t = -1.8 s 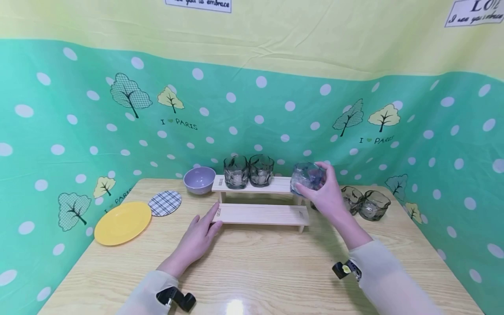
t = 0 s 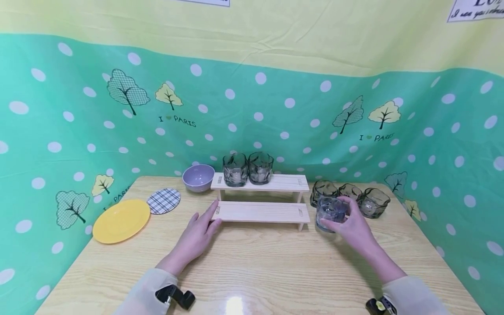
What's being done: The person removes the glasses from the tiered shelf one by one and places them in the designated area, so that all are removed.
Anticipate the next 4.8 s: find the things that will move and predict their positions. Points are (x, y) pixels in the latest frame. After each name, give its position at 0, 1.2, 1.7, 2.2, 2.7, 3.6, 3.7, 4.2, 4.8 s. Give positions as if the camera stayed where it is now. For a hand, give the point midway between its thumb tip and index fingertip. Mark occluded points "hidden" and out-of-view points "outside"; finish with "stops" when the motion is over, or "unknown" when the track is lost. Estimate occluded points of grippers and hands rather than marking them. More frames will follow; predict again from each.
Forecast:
right hand: (329, 210) (328, 213) (332, 211) (325, 188) (294, 174) (265, 161) (263, 161) (259, 160) (258, 160)

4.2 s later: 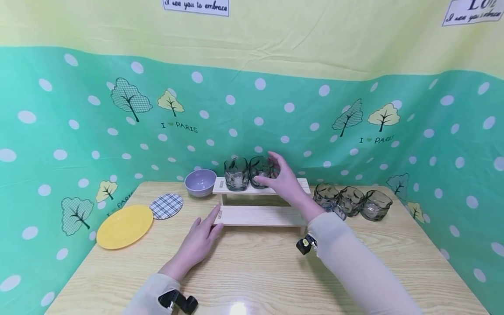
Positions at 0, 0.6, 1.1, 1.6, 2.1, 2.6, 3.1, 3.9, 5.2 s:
smoky gray glass tumbler: (261, 172) (262, 172) (262, 172) (266, 171) (276, 173) (297, 177) (321, 184) (355, 197) (364, 222)
right hand: (260, 164) (258, 164) (258, 164) (262, 162) (273, 164) (295, 169) (320, 173) (356, 186) (366, 216)

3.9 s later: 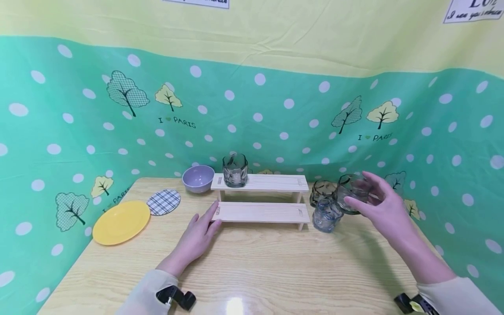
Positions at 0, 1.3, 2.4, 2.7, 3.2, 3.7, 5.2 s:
smoky gray glass tumbler: (354, 194) (362, 219) (355, 218) stops
right hand: (354, 183) (364, 213) (356, 214) (356, 214) (357, 211) (360, 193) (264, 165)

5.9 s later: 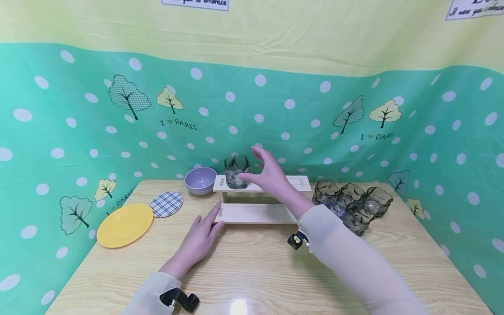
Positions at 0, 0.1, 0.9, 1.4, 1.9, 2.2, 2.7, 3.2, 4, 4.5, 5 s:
smoky gray glass tumbler: (237, 171) (237, 171) (237, 172) (238, 172) (240, 170) (247, 170) (262, 173) (281, 176) (312, 185) (335, 192) (369, 201)
right hand: (242, 160) (240, 160) (232, 160) (233, 159) (236, 158) (241, 157) (256, 160) (276, 164) (310, 171) (338, 179) (371, 187)

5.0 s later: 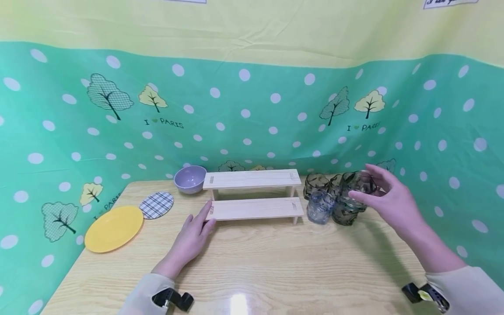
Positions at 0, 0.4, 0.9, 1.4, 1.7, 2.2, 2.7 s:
smoky gray glass tumbler: (356, 192) (376, 196) (389, 208) (380, 215) (379, 216) (375, 214) (374, 213)
right hand: (358, 178) (380, 182) (394, 195) (387, 201) (384, 203) (380, 203) (379, 203)

